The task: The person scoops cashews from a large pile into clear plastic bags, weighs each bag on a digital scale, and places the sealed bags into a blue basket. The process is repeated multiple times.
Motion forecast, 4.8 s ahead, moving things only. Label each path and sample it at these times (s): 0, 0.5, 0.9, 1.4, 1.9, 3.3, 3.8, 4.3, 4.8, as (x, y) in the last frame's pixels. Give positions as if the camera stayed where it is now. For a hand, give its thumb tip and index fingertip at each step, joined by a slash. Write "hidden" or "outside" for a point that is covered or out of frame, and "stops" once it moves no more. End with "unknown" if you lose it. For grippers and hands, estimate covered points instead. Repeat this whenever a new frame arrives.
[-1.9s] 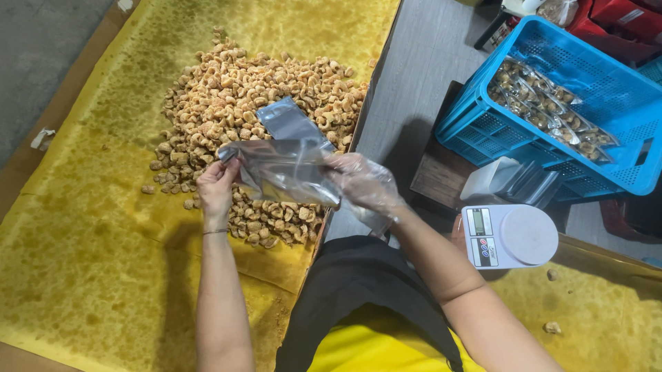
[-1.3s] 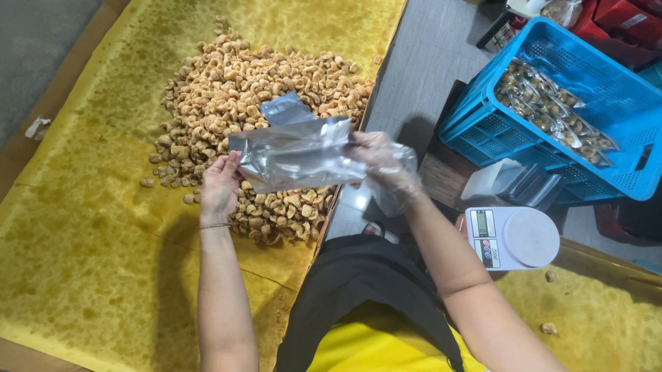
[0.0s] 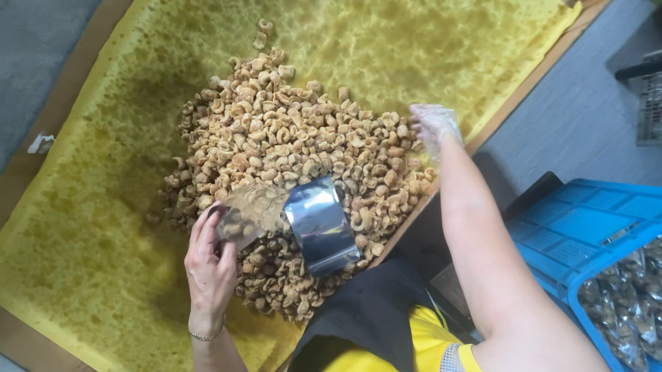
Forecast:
clear plastic pouch: (248, 215) (266, 216) (325, 201) (332, 185) (336, 198) (277, 215) (346, 181) (353, 187) (314, 215)
handful of cashews: hidden (344, 139) (354, 147) (354, 180) (338, 195) hidden hidden hidden hidden
handful of cashews: hidden hidden hidden hidden hidden (360, 168) (364, 182) (354, 183) hidden
left hand: (225, 242)/(217, 210) (245, 238)/(240, 205) (321, 210)/(302, 181) (347, 205)/(320, 167) (340, 212)/(319, 174) (267, 240)/(252, 201) (363, 195)/(330, 158) (348, 205)/(344, 167) (301, 229)/(303, 192)
right hand: (407, 108)/(408, 108) (346, 117)/(339, 129) (378, 114)/(350, 122) (365, 156)/(356, 136) (357, 152)/(349, 139) (361, 170)/(355, 153) (374, 164)/(358, 137) (371, 167)/(355, 144) (370, 222)/(368, 180)

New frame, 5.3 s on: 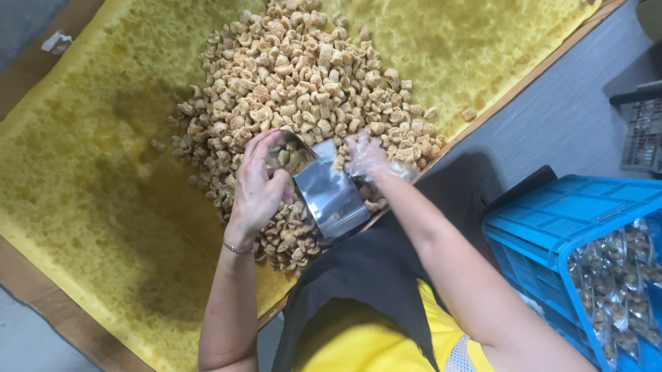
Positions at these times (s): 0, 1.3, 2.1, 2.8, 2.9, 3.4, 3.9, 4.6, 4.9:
clear plastic pouch: (289, 156) (344, 148) (339, 144) (333, 128) (325, 136) (318, 144) (313, 134) (316, 153) (313, 166)
handful of cashews: (354, 151) (362, 130) (347, 137) hidden hidden hidden hidden hidden hidden
left hand: (279, 174)/(281, 135) (350, 165)/(330, 125) (328, 155)/(334, 123) (315, 148)/(328, 110) (310, 153)/(322, 112) (306, 164)/(314, 125) (297, 154)/(306, 111) (299, 172)/(312, 133) (299, 182)/(312, 145)
right hand: (344, 168)/(347, 140) (391, 122)/(394, 99) (384, 98)/(386, 83) (382, 148)/(384, 135) (383, 156)/(377, 140) (366, 137)/(370, 127) (363, 137)/(357, 131) (396, 115)/(392, 90) (383, 147)/(380, 131)

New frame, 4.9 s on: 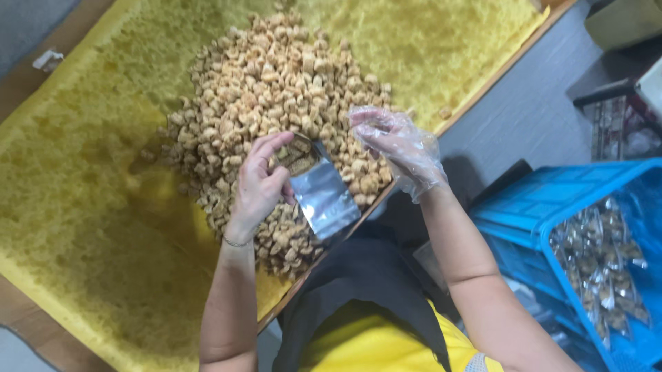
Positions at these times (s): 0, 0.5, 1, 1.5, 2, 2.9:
clear plastic pouch: (296, 155) (431, 203) outside outside (661, 366) outside
left hand: (283, 171)/(293, 135) (414, 207)/(442, 185) outside outside outside outside/(661, 366)
right hand: (359, 132)/(355, 119) (465, 199)/(468, 184) outside outside outside outside

